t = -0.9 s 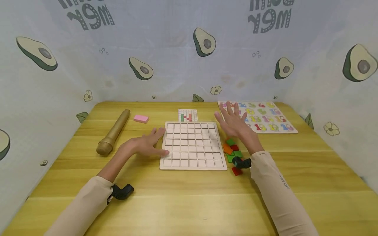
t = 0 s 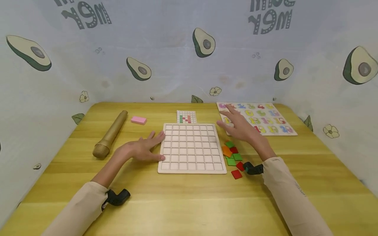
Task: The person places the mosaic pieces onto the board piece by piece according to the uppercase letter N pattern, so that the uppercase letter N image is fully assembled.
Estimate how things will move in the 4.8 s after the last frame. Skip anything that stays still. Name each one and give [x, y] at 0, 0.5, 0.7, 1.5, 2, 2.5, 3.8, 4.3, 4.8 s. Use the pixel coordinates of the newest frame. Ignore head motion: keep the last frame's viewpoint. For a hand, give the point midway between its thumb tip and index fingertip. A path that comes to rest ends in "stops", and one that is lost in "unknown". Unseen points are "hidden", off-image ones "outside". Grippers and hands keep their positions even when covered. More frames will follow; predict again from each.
right hand: [226, 117] [229, 133] [230, 138] [235, 143] [235, 145] [236, 145] [239, 145] stops

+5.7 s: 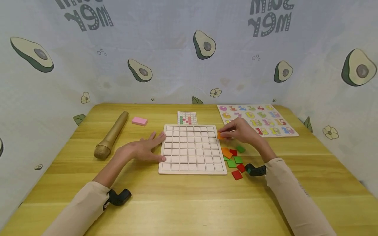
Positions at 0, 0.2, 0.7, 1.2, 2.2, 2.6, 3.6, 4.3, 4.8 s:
orange square tile: [220, 136] [216, 135] [207, 137] [200, 138] stops
right hand: [227, 135] [224, 134] [215, 135] [208, 135] [206, 137] [205, 137] [204, 140] [217, 144] [230, 151]

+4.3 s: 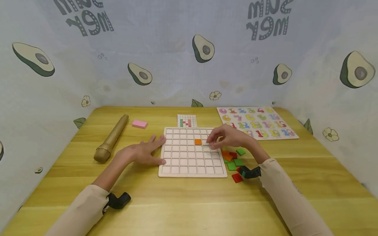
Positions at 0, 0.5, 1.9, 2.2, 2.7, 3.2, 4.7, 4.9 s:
orange square tile: [227, 157] [227, 157] [226, 153] [225, 152] [224, 152] [224, 151] [208, 148] [206, 147]
right hand: [217, 146] [230, 153] [231, 156] [231, 155] [230, 153] [230, 152] [217, 146] [215, 145]

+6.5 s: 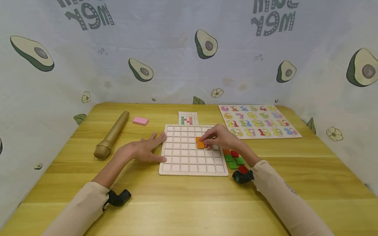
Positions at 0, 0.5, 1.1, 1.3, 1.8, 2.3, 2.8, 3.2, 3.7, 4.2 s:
right hand: [209, 143] [207, 144] [207, 145] [207, 145] [207, 146] [207, 144] [217, 145] [229, 148] [235, 151] [234, 151]

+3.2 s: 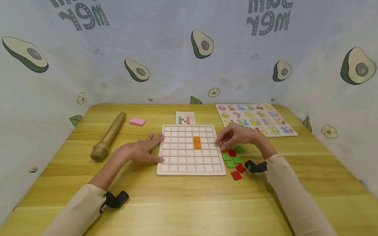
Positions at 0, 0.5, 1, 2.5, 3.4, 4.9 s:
orange square tile: [224, 151] [224, 151] [224, 151] [225, 150] [224, 149] [216, 148]

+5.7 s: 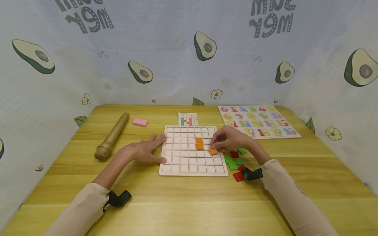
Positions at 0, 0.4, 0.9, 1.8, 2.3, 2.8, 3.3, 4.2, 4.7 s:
orange square tile: [213, 151] [210, 151] [207, 152] [202, 152] stops
right hand: [219, 148] [216, 148] [212, 149] [208, 150] [208, 152] [208, 155] [207, 155] [218, 151] [235, 153]

